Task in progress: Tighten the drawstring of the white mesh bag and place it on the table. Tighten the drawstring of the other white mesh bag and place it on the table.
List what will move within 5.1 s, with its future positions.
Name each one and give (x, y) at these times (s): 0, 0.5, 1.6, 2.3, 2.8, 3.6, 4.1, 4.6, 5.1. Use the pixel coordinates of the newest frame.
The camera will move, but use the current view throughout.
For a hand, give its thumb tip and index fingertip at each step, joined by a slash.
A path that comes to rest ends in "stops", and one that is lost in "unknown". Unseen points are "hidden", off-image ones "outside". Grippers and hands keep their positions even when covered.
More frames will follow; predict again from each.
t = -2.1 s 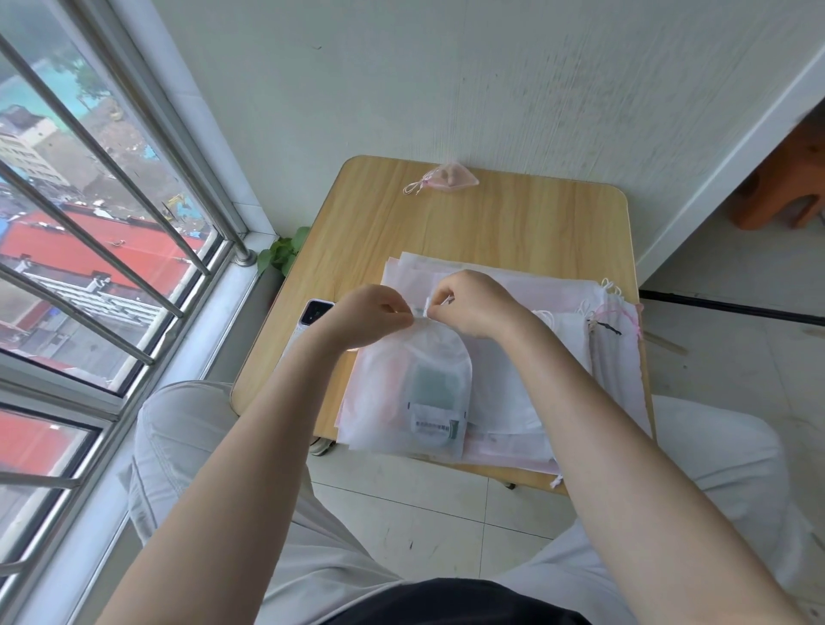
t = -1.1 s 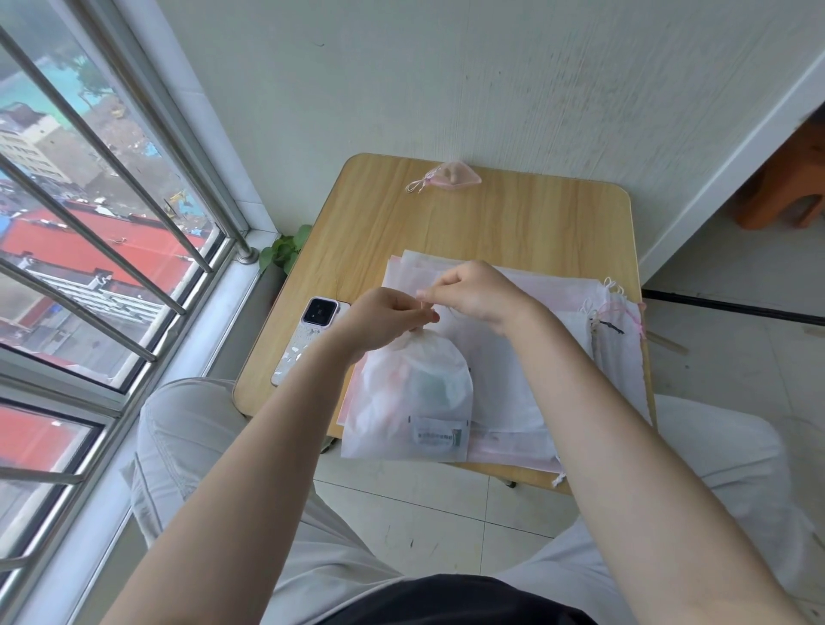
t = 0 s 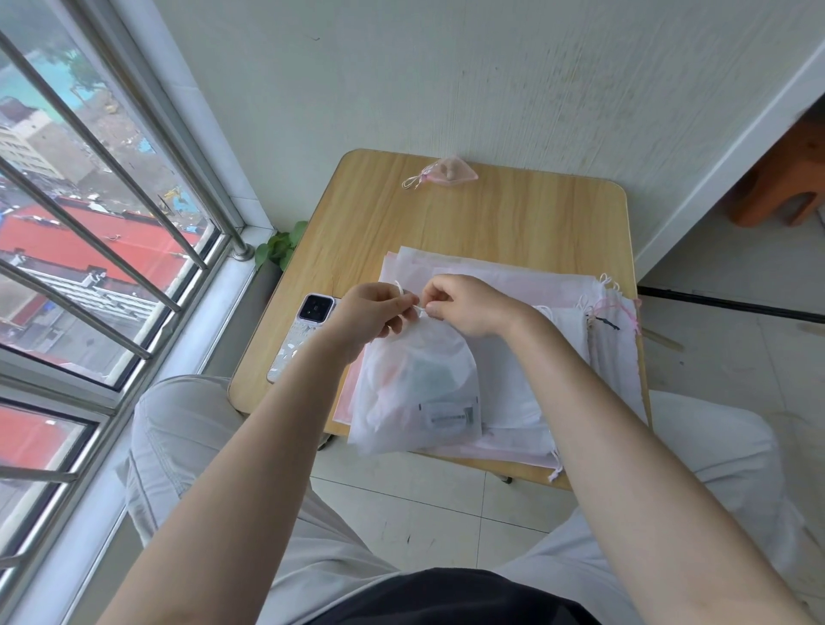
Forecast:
white mesh drawstring bag with barcode-labelled packet: (416, 385) (417, 385) (421, 384) (417, 383) (411, 375) (448, 194) (448, 183) stops
white mesh drawstring bag with green packet: (498, 383) (498, 383) (498, 383) (498, 383) (498, 383) (498, 383) (498, 383) (467, 354) (433, 370)
left hand: (412, 300)/(409, 313) (420, 298)/(409, 298) (417, 306)/(407, 319) (428, 305)/(419, 306) (393, 305)/(385, 311) (403, 179)/(401, 195) (464, 298)/(456, 287) (436, 283)/(435, 287) (439, 293)/(431, 300)
right hand: (428, 305)/(424, 307) (415, 312)/(417, 284) (430, 292)/(419, 301) (429, 299)/(429, 309) (453, 293)/(445, 294) (481, 162)/(479, 144) (470, 244)/(466, 255) (497, 298)/(476, 293) (441, 284)/(435, 276)

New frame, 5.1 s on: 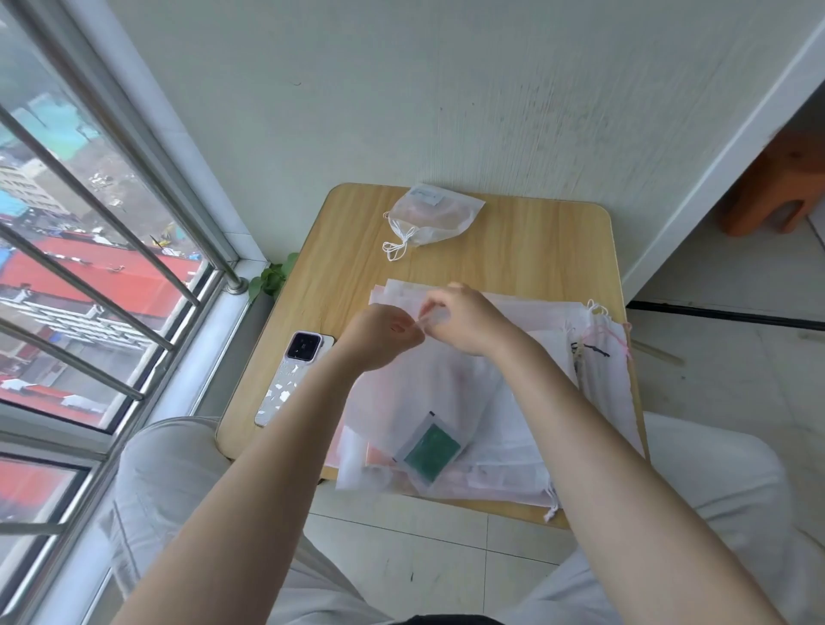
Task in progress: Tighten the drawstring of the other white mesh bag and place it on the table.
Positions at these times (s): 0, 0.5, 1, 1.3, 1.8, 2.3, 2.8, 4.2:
white mesh drawstring bag with green packet: (423, 406) (410, 412) (405, 414) (418, 411) (424, 422) (423, 419) (423, 426) (428, 420)
left hand: (424, 329)/(416, 336) (397, 321)/(397, 341) (340, 312)/(346, 311) (338, 328)/(345, 327) (339, 338)/(346, 352) (369, 307)/(362, 306) (393, 323)/(402, 333) (411, 343)/(415, 338)
right hand: (425, 320)/(419, 312) (424, 329)/(413, 333) (423, 322)/(460, 333) (462, 291)/(469, 303) (474, 301)/(481, 318) (437, 302)/(442, 306) (418, 358)/(438, 351) (415, 342)/(420, 348)

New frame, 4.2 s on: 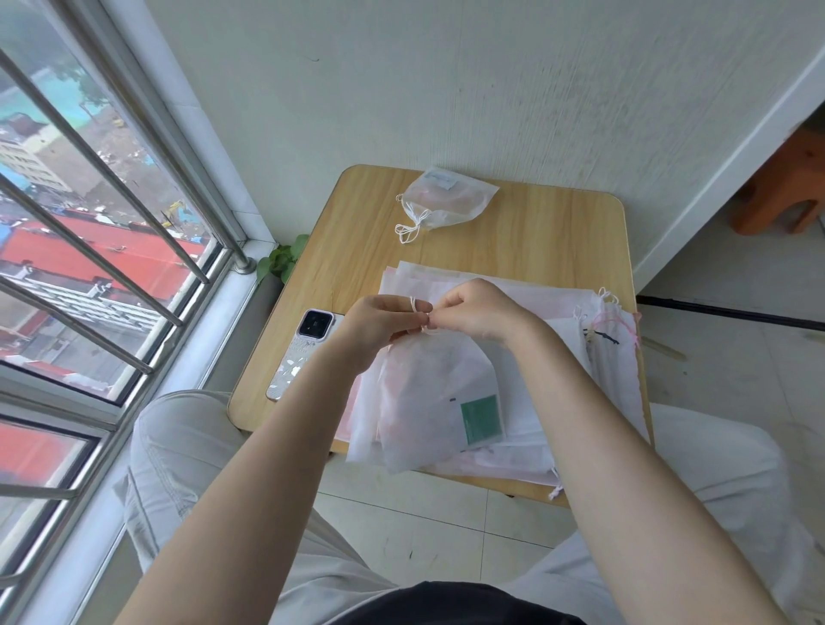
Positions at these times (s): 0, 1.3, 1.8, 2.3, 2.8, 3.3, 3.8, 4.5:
white mesh drawstring bag with green packet: (437, 399) (435, 397) (438, 393) (439, 391) (439, 390) (448, 379) (441, 402) (438, 397)
left hand: (425, 322)/(428, 318) (428, 308)/(418, 306) (433, 314)/(424, 312) (436, 314)/(426, 313) (419, 300)/(413, 312) (400, 315)/(397, 321) (369, 301)/(371, 294) (424, 310)/(413, 333)
right hand: (428, 321)/(433, 327) (427, 327)/(423, 320) (445, 297)/(440, 304) (456, 277)/(457, 270) (455, 283)/(470, 298) (449, 271)/(482, 283) (436, 346)/(443, 343) (440, 339)/(456, 342)

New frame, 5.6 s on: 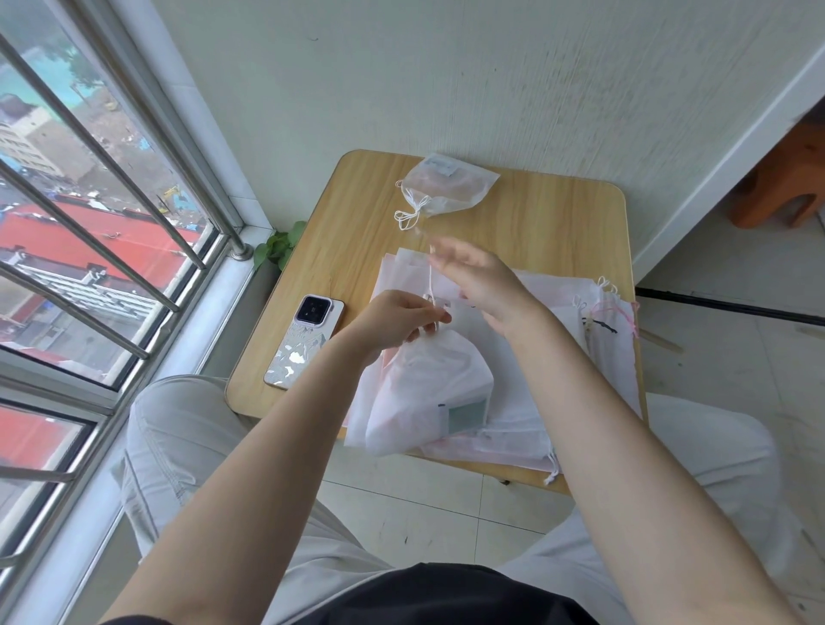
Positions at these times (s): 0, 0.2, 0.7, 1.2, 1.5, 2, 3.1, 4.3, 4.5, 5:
white mesh drawstring bag with green packet: (429, 389) (442, 387) (442, 388) (445, 387) (447, 385) (446, 385) (423, 383) (433, 364) (437, 309) (442, 177)
left hand: (441, 312)/(443, 325) (421, 305)/(433, 318) (417, 308)/(424, 315) (432, 304)/(420, 305) (430, 308)/(427, 306) (431, 314)/(427, 311) (439, 298)/(429, 303) (437, 297)/(427, 289) (421, 248)/(405, 253) (422, 224)/(425, 228)
right hand: (430, 256)/(423, 247) (433, 295)/(422, 287) (441, 308)/(443, 307) (436, 311)/(445, 302) (435, 305)/(434, 300) (443, 300)/(433, 304) (436, 307)/(437, 310) (428, 261)/(439, 258) (460, 276)/(477, 277) (466, 182)/(462, 183)

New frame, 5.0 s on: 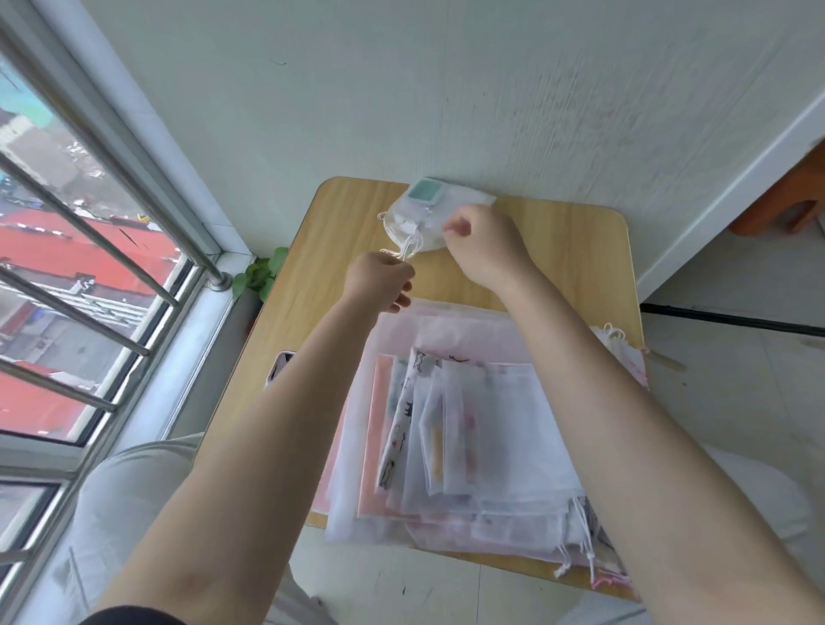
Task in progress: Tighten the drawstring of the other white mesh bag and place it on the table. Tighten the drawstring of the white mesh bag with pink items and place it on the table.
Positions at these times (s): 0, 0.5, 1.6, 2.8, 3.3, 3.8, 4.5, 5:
white mesh drawstring bag with pink items: (496, 428) (486, 432) (424, 464) (422, 477) (431, 486) (425, 480) (422, 485) (405, 492)
left hand: (407, 273)/(410, 277) (458, 369)/(454, 360) (386, 344)/(387, 372) (336, 349)/(355, 373) (362, 374)/(343, 408) (356, 363)/(343, 391) (407, 388)/(391, 403) (421, 374)/(427, 383)
right hand: (455, 229)/(450, 227) (486, 366)/(462, 363) (402, 358)/(406, 366) (473, 323)/(496, 352) (456, 342)/(475, 361) (454, 331)/(473, 355) (415, 389)/(450, 390) (427, 327)/(424, 338)

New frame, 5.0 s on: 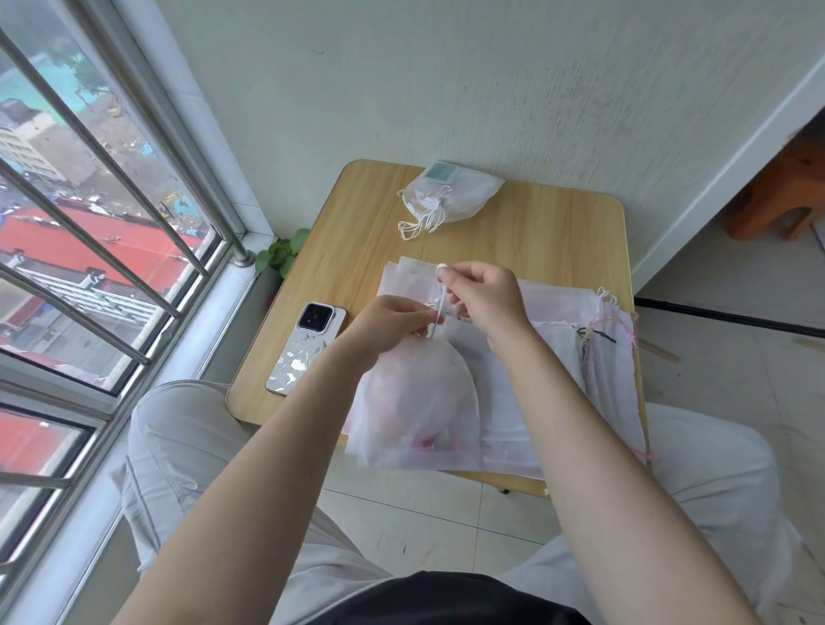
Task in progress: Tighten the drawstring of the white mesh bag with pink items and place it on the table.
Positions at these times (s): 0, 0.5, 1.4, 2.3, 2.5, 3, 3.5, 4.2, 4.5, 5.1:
left hand: (435, 312)/(440, 321) (425, 301)/(432, 318) (429, 327)/(432, 313) (427, 321)/(418, 315) (430, 319)/(419, 315) (431, 321)/(415, 318) (426, 319)/(415, 319) (402, 319)/(391, 324) (378, 323)/(371, 326) (397, 314)/(375, 329)
right hand: (442, 271)/(440, 280) (440, 304)/(448, 322) (440, 318)/(430, 321) (431, 327)/(433, 316) (430, 327)/(430, 309) (472, 284)/(455, 283) (479, 268)/(478, 273) (446, 310)/(461, 313) (431, 330)/(442, 333) (434, 330)/(451, 327)

